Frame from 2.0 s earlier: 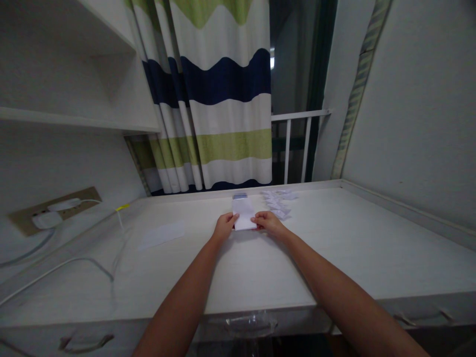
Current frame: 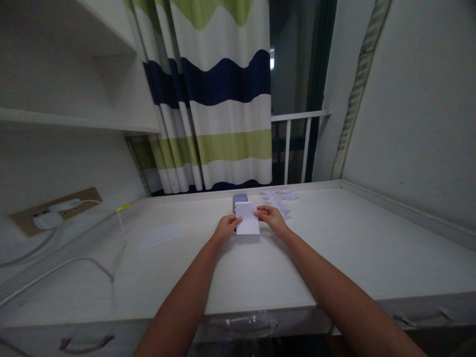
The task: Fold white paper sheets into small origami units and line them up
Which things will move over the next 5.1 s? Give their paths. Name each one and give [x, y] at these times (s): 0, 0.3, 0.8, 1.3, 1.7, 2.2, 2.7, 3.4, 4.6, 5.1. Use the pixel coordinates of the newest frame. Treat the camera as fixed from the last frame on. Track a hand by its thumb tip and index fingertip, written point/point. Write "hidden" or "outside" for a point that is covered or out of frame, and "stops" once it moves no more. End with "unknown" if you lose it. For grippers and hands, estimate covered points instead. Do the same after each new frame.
white paper sheet: [247, 218] [248, 219] [249, 220] [249, 222] [250, 222] [247, 219] [246, 217] [247, 223] [244, 229] [245, 225]
left hand: [244, 219]/[243, 224] [245, 220]/[244, 226] [246, 221]/[245, 227] [247, 222]/[245, 228] [247, 223]/[245, 228] [244, 220]/[244, 223] [243, 218]/[243, 221] [241, 219]/[245, 214] [246, 221]/[244, 219] [244, 218]/[243, 218]
right hand: [254, 213]/[256, 211] [255, 212]/[256, 210] [256, 211]/[258, 210] [257, 209]/[259, 209] [258, 208]/[260, 208] [258, 206]/[259, 208] [253, 216]/[256, 216] [253, 216]/[251, 214] [248, 221]/[247, 219] [250, 217]/[251, 216]

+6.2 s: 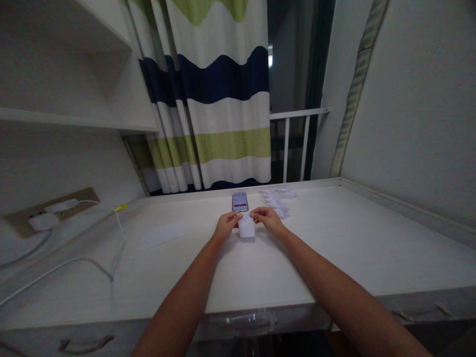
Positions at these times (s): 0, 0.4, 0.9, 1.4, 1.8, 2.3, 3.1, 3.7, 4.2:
white paper sheet: [246, 225] [247, 226] [246, 223] [248, 219] [248, 217] [247, 215] [248, 218] [248, 218] [247, 225]

